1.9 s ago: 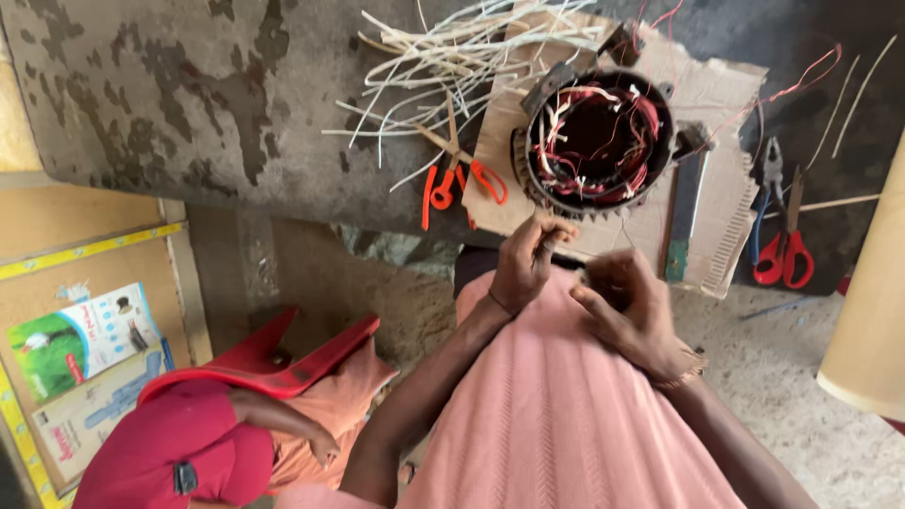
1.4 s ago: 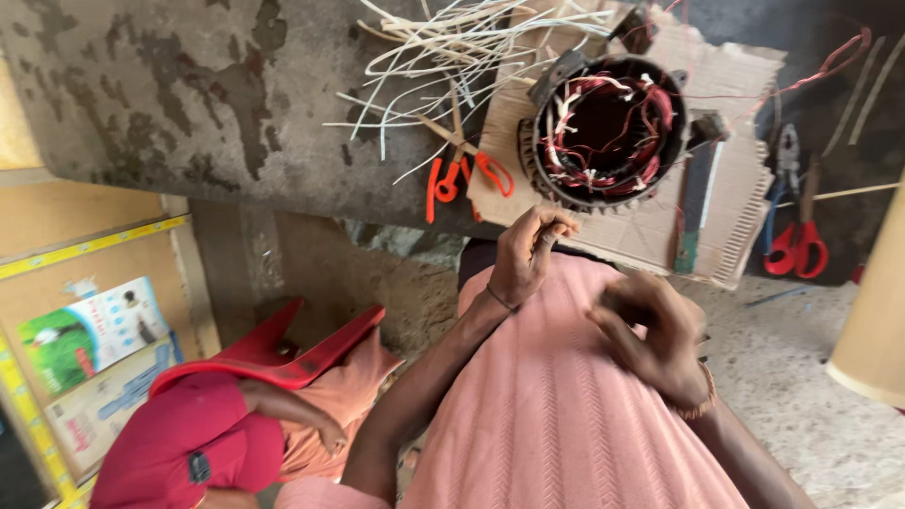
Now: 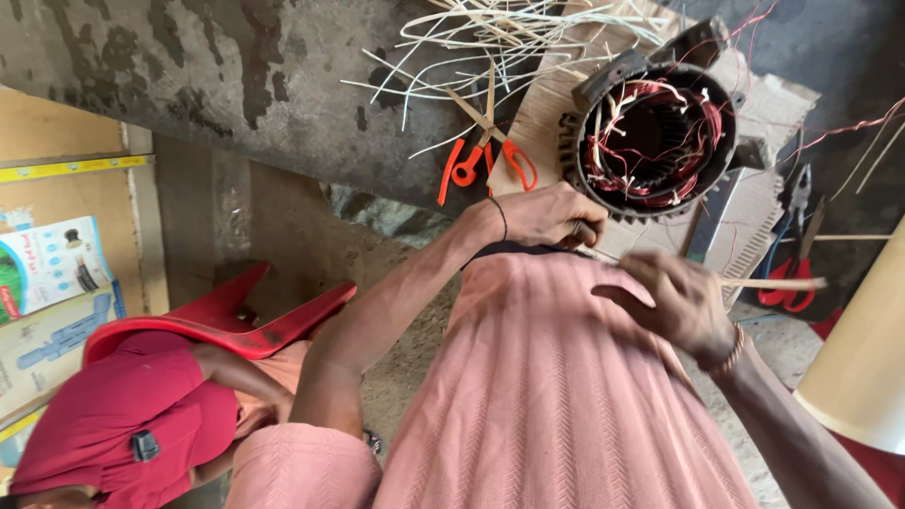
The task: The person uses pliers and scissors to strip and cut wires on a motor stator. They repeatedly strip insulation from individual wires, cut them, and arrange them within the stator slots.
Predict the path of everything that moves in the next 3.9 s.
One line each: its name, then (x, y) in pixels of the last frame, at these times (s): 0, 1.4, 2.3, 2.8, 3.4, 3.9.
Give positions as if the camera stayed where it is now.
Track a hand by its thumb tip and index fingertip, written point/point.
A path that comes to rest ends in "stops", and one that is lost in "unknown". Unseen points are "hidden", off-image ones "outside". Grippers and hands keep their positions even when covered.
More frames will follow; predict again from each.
flat metal scraper blade: (707, 279) (613, 268) (611, 257) (609, 276) (608, 261) (607, 248)
left hand: (583, 239)/(594, 238) (594, 239)/(610, 236) (598, 240)/(606, 235) (594, 237)/(601, 235) (591, 236)/(596, 236) (602, 251)/(598, 239)
right hand: (598, 291)/(623, 276) (601, 276)/(616, 258) (604, 255)/(641, 238) (602, 282)/(623, 273) (641, 291)/(669, 279) (600, 256)/(612, 244)

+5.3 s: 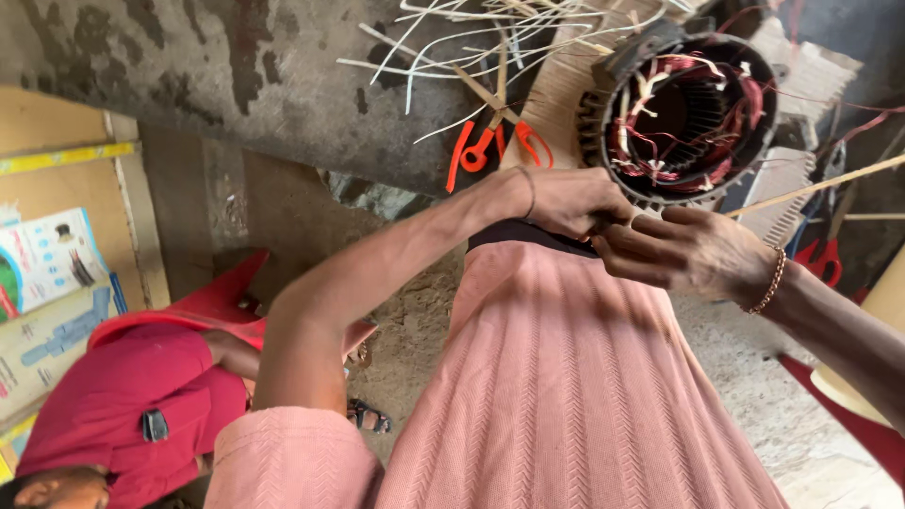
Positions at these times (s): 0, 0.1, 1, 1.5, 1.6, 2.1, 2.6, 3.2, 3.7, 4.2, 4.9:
flat metal scraper blade: (771, 202) (793, 207) (759, 267) (709, 306) (709, 307) (639, 255) (692, 307) hidden hidden (568, 236) (566, 342)
thin copper lead wire: (628, 221) (631, 225) hidden hidden hidden (613, 228) (597, 239) hidden hidden hidden hidden
left hand: (597, 233)/(608, 230) (608, 236)/(615, 237) (619, 231)/(635, 221) (607, 225)/(615, 221) (605, 229)/(611, 228) (601, 221)/(607, 220) (582, 224)/(592, 227) (583, 221)/(590, 224) (544, 213)/(551, 209) (549, 201)/(557, 177) (546, 213)/(556, 204)
right hand: (648, 252)/(616, 247) (644, 274)/(614, 271) (625, 257)/(650, 225) (609, 258)/(650, 235) (604, 260)/(641, 240) (608, 236)/(655, 221) (594, 283)/(608, 248) (625, 294)/(672, 285) (554, 231)/(601, 219) (543, 221)/(585, 214) (513, 250)/(547, 246)

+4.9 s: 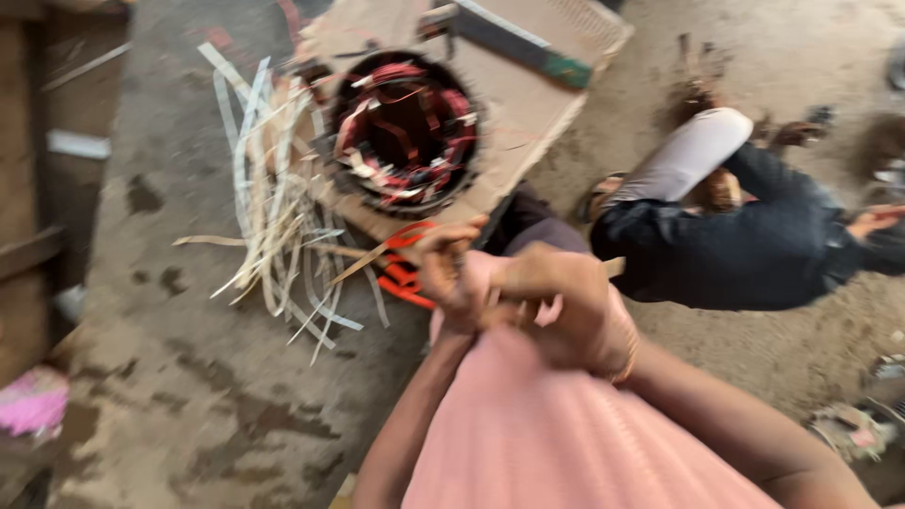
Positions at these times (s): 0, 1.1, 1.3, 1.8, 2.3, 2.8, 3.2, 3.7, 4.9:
flat metal scraper blade: (601, 271) (545, 238) (536, 232) (524, 222) (513, 213) (562, 227) (611, 241) (612, 246) (563, 245)
thin copper lead wire: hidden hidden (513, 227) (507, 219) (503, 210) (498, 207) (493, 205) (492, 203) (430, 259)
left hand: (469, 245)/(463, 233) (483, 234)/(486, 230) (489, 226)/(488, 220) (489, 223)/(487, 216) (506, 222)/(493, 216) (495, 237)/(484, 230) (498, 213)/(491, 203) (503, 208)/(504, 197) (444, 247)/(442, 240)
right hand: (492, 295)/(497, 263) (526, 303)/(540, 278) (537, 248)/(544, 212) (536, 243)/(540, 211) (521, 223)/(519, 194) (609, 165)/(623, 145) (514, 208)/(505, 185) (512, 189)/(501, 175) (452, 273)/(432, 228)

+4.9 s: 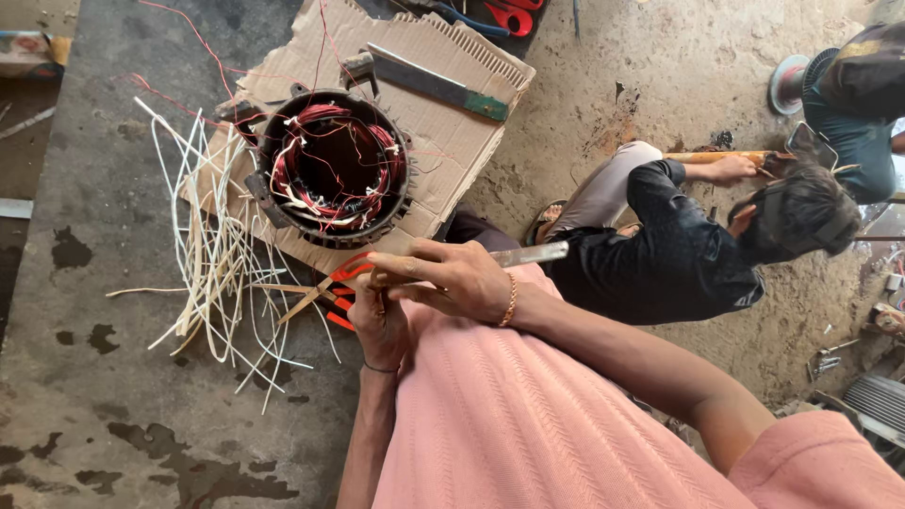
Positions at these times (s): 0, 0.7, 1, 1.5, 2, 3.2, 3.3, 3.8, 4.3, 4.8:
flat metal scraper blade: (498, 259) (487, 236) (502, 252) (499, 281) (506, 275) (490, 280) (482, 277) (494, 273) (483, 253) (489, 250)
thin copper lead wire: (376, 287) (376, 294) (376, 297) (377, 302) (379, 293) (365, 276) (362, 275) hidden hidden hidden
left hand: (393, 277)/(389, 270) (388, 294)/(389, 289) (387, 305)/(397, 296) (384, 298)/(387, 287) (383, 284)/(386, 277) (370, 273)/(365, 256) (371, 278)/(365, 256) (368, 263)/(365, 255) (368, 265)/(366, 254) (375, 272)/(376, 260)
right hand: (397, 297)/(372, 253) (407, 302)/(364, 289) (421, 331)/(368, 324) (394, 329)/(390, 289) (401, 341)/(397, 306) (376, 309)/(382, 259) (372, 303)/(382, 249) (384, 342)/(388, 314) (379, 289)/(359, 254) (395, 312)/(361, 280)

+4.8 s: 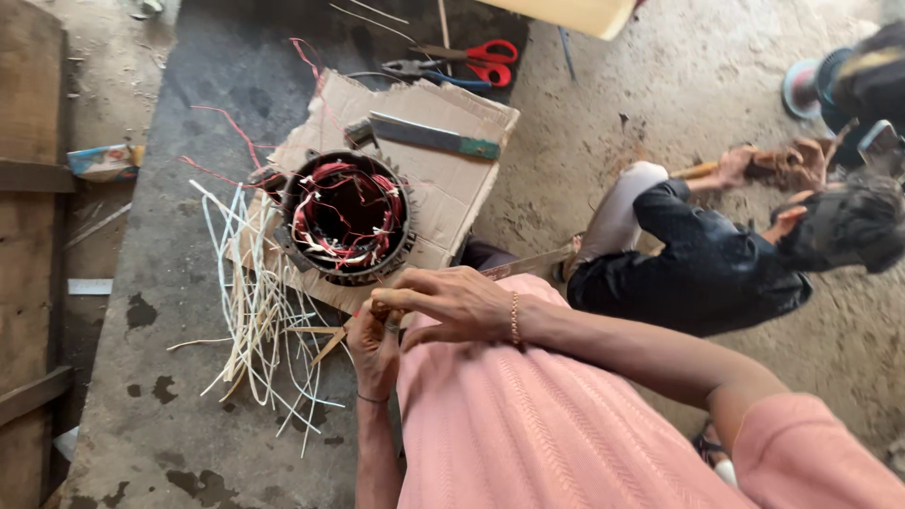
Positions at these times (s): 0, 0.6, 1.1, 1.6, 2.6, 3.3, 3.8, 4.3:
flat metal scraper blade: (492, 273) (497, 270) (559, 281) (533, 267) (480, 281) (514, 286) (502, 305) (490, 245)
thin copper lead wire: hidden hidden hidden (435, 285) (452, 268) hidden hidden (402, 294)
left hand: (395, 309)/(396, 298) (397, 314)/(398, 301) (434, 298)/(432, 290) (437, 282)/(439, 271) (443, 276)/(439, 268) (399, 285)/(397, 275) (396, 299)/(391, 289) (406, 299)/(407, 294)
right hand: (411, 341)/(375, 311) (416, 335)/(378, 311) (474, 322)/(454, 304) (447, 304)/(447, 283) (484, 291)/(480, 270) (412, 305)/(409, 258) (411, 353)/(400, 327) (424, 321)/(411, 296)

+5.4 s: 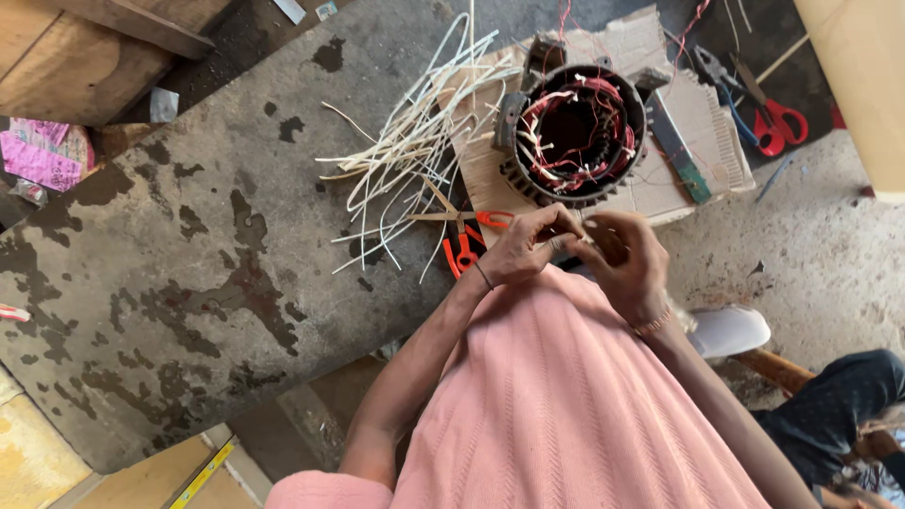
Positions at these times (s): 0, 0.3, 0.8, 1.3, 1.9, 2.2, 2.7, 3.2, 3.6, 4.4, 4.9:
flat metal scraper blade: (658, 294) (686, 315) (649, 259) (697, 306) (605, 250) (634, 236) (688, 207) (708, 249) (679, 274) (673, 302) (604, 279)
thin copper lead wire: (577, 233) (557, 242) (523, 256) (568, 244) (591, 237) (586, 243) (568, 237) (581, 247) (575, 243) stops
left hand: (572, 238)/(574, 233) (548, 236)/(550, 237) (525, 257)/(529, 255) (568, 244)/(570, 240) (583, 233)/(585, 227) (579, 246)/(581, 241) (562, 247)/(565, 246) (575, 251)/(576, 252) (569, 242)/(571, 243) (566, 241)/(567, 243) (572, 236)/(574, 238)
right hand: (576, 247)/(604, 220) (577, 285)/(586, 258) (532, 287)/(535, 263) (583, 312)/(590, 290) (607, 259)/(615, 243) (644, 260)/(667, 235) (581, 267)/(570, 226) (593, 283)/(611, 246) (582, 281)/(597, 259) (588, 282)/(623, 251) (589, 258)/(608, 248)

